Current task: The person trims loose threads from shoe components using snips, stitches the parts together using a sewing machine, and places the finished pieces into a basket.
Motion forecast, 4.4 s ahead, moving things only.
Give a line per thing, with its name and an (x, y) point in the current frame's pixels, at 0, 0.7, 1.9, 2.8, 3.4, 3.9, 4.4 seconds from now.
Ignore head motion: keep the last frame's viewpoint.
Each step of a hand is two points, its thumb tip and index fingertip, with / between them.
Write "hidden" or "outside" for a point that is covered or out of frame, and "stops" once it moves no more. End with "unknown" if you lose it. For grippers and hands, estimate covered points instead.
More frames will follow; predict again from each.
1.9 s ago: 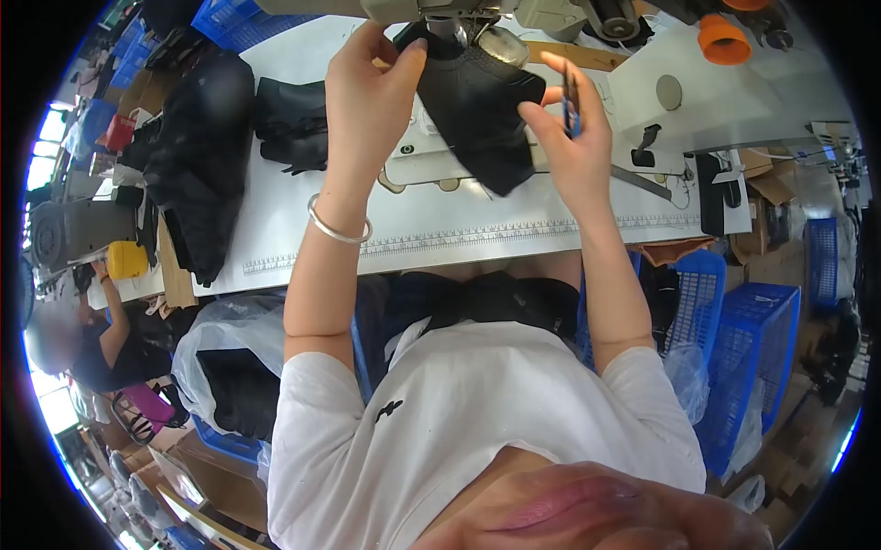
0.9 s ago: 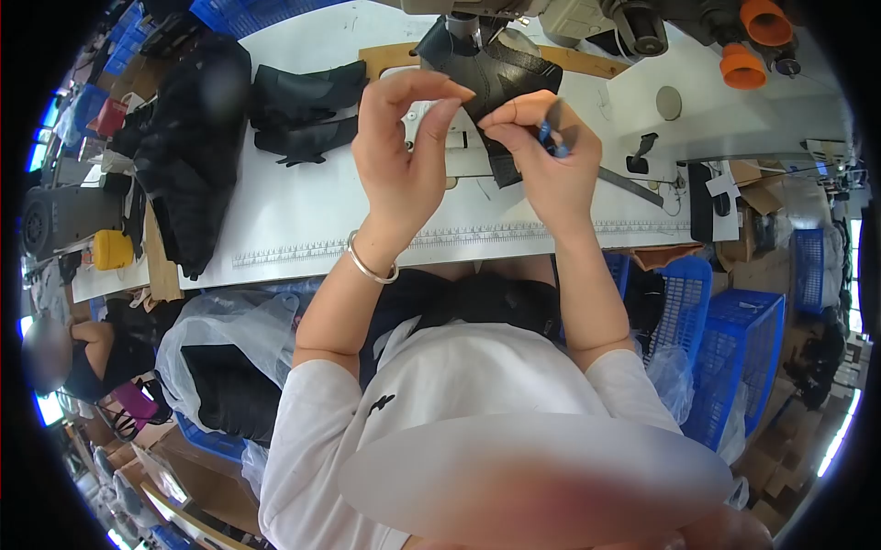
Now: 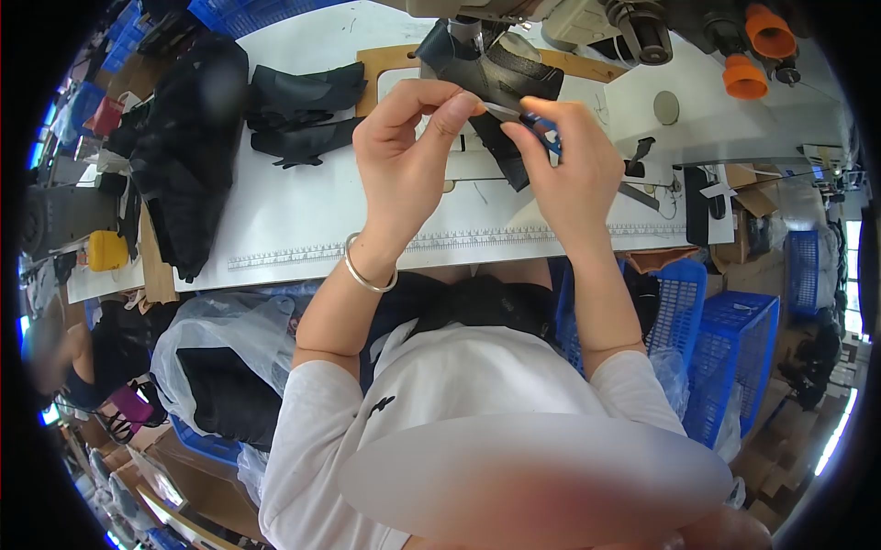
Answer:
black shoe upper: (496, 77) (496, 77) (496, 77) (496, 77) (496, 77) (505, 106) (499, 103)
blue-handled thread snips: (534, 124) (522, 197) (542, 156) (537, 147) (569, 150) (553, 135) (540, 142)
left hand: (459, 99)/(463, 94) (458, 119)/(445, 102) (453, 124)/(433, 106) (472, 120)/(471, 113) (448, 139)/(445, 132) (464, 116)/(465, 104) (449, 85)/(442, 79)
right hand: (512, 133)/(532, 109) (501, 167)/(498, 160) (507, 139)/(516, 121) (509, 155)/(532, 131) (528, 152)/(556, 129) (506, 124)/(530, 74) (509, 128)/(525, 82)

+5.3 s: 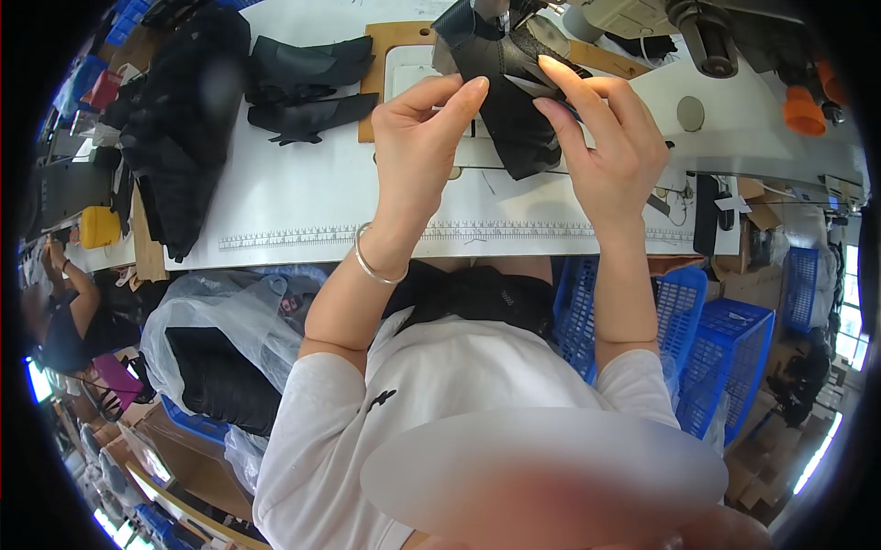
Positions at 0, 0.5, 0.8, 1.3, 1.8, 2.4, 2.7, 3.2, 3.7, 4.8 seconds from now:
black shoe upper: (507, 88) (507, 88) (507, 88) (507, 88) (507, 88) (507, 88) (507, 88) (507, 88) (538, 85) (536, 88)
blue-handled thread snips: (553, 96) (548, 101) (597, 107) (564, 100) (564, 91) (564, 98) (569, 118) (664, 206) (676, 219) (676, 219)
left hand: (481, 87)/(480, 100) (482, 88)/(480, 103) (495, 96)/(463, 73) (493, 84)/(483, 78) (496, 86)/(485, 82) (482, 96)/(486, 85) (468, 99)/(454, 99) (447, 97)/(447, 75) (483, 73)/(497, 60) (484, 77)/(498, 62)
right hand: (540, 104)/(546, 69) (520, 113)/(526, 71) (553, 125)/(576, 79) (534, 104)/(555, 90) (519, 99)/(543, 83) (528, 100)/(550, 88) (532, 127)/(550, 111) (650, 205)/(660, 187) (831, 236)/(837, 230) unknown

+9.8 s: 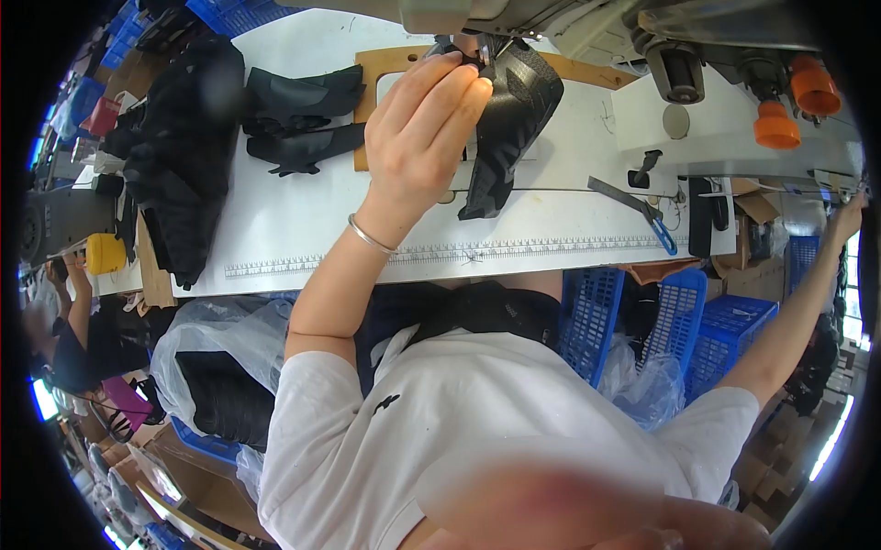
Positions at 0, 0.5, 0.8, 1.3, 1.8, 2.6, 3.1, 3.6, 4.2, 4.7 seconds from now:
left hand: (469, 102)/(479, 83) (468, 99)/(478, 82) (469, 98)/(479, 78) (451, 107)/(469, 83) (457, 84)/(465, 69) (452, 84)/(463, 70) (452, 96)/(470, 82) (454, 97)/(471, 82) (452, 92)/(469, 78) (453, 89)/(470, 75)

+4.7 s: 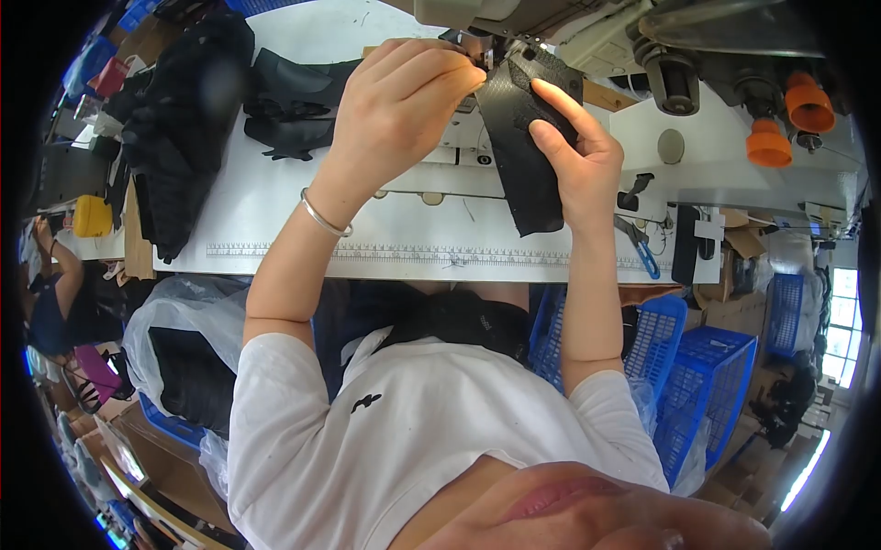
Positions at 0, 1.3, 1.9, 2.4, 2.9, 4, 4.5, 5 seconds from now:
black shoe upper: (520, 124) (518, 79) (521, 82) (521, 75) (521, 76) (221, 149) (202, 221) (228, 221)
left hand: (455, 88)/(474, 76) (465, 87)/(473, 74) (468, 94)/(486, 79) (456, 90)/(484, 79) (464, 82)/(480, 72) (190, 159)/(222, 137) (189, 235)/(210, 223) (209, 237)/(230, 226)
right hand: (530, 125)/(533, 85) (521, 136)/(506, 103) (549, 116)/(520, 90) (554, 108)/(522, 86) (554, 92)/(523, 69) (502, 205)/(493, 187) (619, 240)/(627, 225) (639, 231)/(645, 218)

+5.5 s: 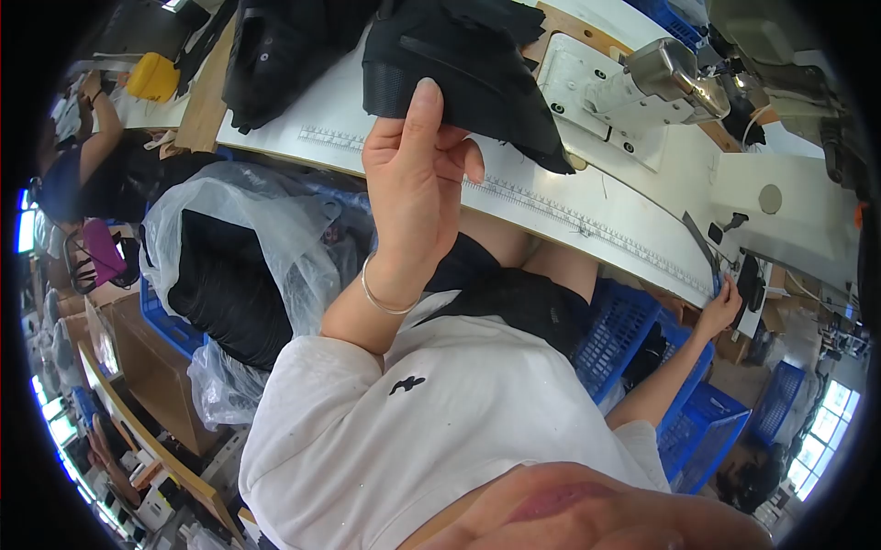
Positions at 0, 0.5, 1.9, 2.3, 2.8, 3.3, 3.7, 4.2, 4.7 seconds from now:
black shoe upper: (461, 76) (465, 77) (480, 159) (474, 143) (462, 153) (443, 103) (500, 114) (451, 95) (358, 108)
blue-handled thread snips: (717, 278) (724, 282) (559, 106) (511, 144) (489, 153) (520, 147) (555, 139) (553, 137) (471, 112)
left hand: (413, 87)/(456, 99) (412, 94)/(453, 101) (429, 113)/(457, 122) (416, 111)/(435, 147) (405, 110)/(436, 129) (410, 124)/(404, 110) (486, 260)/(480, 244) (386, 134)/(426, 104) (254, 198)/(286, 159)
right hand: (726, 282)/(729, 276) (734, 286)/(738, 284) (515, 105)/(494, 109) (505, 160)/(511, 135) (496, 167)/(510, 143) (512, 169)/(510, 108) (533, 117)/(544, 123) (545, 98)/(540, 109) (471, 67)/(478, 81)

